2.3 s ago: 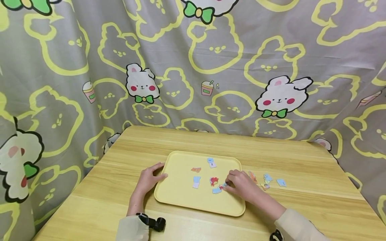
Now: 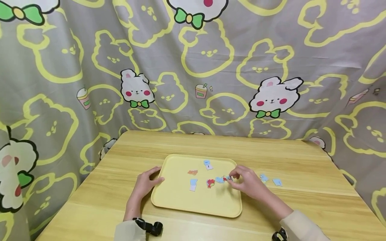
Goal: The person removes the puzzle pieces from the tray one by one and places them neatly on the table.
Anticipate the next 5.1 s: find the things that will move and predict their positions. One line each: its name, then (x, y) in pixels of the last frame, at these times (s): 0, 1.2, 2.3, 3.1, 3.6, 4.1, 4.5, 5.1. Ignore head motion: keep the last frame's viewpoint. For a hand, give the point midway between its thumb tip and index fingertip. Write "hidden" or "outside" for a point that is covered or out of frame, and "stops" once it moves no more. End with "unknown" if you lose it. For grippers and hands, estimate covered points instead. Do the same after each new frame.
long blue and red puzzle piece: (225, 179) (256, 178) (286, 183) (297, 186) (297, 188) stops
right hand: (230, 181) (260, 182) (293, 187) (306, 191) (306, 191) (304, 191) (304, 190) (293, 183)

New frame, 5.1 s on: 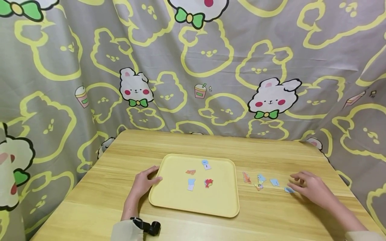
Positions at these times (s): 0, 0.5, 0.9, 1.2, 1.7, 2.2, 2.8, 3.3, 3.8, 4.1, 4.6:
red puzzle piece: (209, 183) (209, 183) (209, 183) (209, 183) (209, 183) (209, 183) (209, 182) (209, 180) (211, 175) (212, 175) (217, 177)
right hand: (291, 183) (265, 177) (246, 176) (235, 176) (219, 177) (209, 183) (207, 186) (207, 184) (209, 179) (210, 178) (216, 180)

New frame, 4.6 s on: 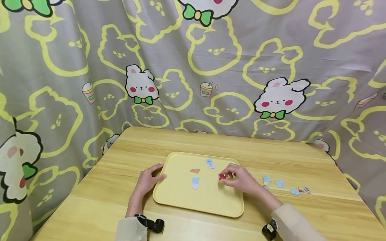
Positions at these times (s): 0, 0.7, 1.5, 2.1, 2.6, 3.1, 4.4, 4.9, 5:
red puzzle piece: (222, 177) (238, 183) (253, 191) (255, 194) (255, 196) stops
right hand: (221, 180) (237, 187) (253, 195) (255, 198) (254, 201) (253, 200) (221, 170) (212, 169) (211, 169)

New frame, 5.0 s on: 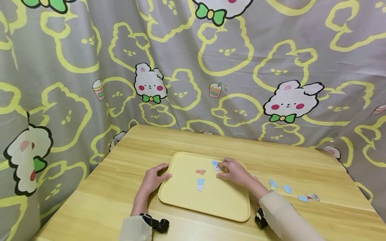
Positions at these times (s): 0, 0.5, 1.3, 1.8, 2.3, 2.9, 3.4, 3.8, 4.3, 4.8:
blue and white puzzle piece with dark marks: (217, 165) (217, 165) (215, 166) (214, 166) (215, 166) (218, 167) (225, 170) (233, 175) (243, 181) (254, 187)
right hand: (217, 171) (217, 168) (216, 169) (215, 170) (217, 170) (220, 170) (226, 174) (234, 179) (244, 184) (256, 191)

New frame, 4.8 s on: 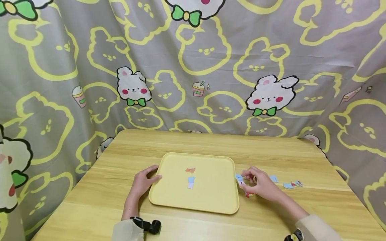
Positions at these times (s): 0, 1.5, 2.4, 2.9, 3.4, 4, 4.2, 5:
blue and white puzzle piece with dark marks: (240, 180) (265, 193) (265, 195) (265, 195) (263, 191) stops
right hand: (242, 184) (267, 197) (267, 199) (268, 199) (256, 193) (231, 187) (225, 186) (206, 184)

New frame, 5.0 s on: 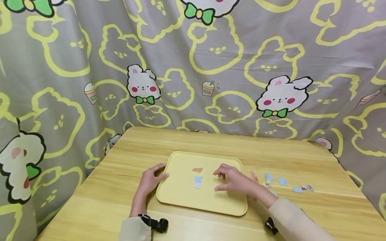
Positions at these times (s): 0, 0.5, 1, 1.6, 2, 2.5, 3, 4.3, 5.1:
plain blue and lilac puzzle piece: (198, 182) (198, 182) (198, 182) (198, 183) (199, 181) (201, 179) (201, 179) (221, 182) (239, 184)
right hand: (215, 184) (206, 182) (198, 185) (198, 187) (198, 185) (199, 183) (199, 181) (221, 184) (239, 187)

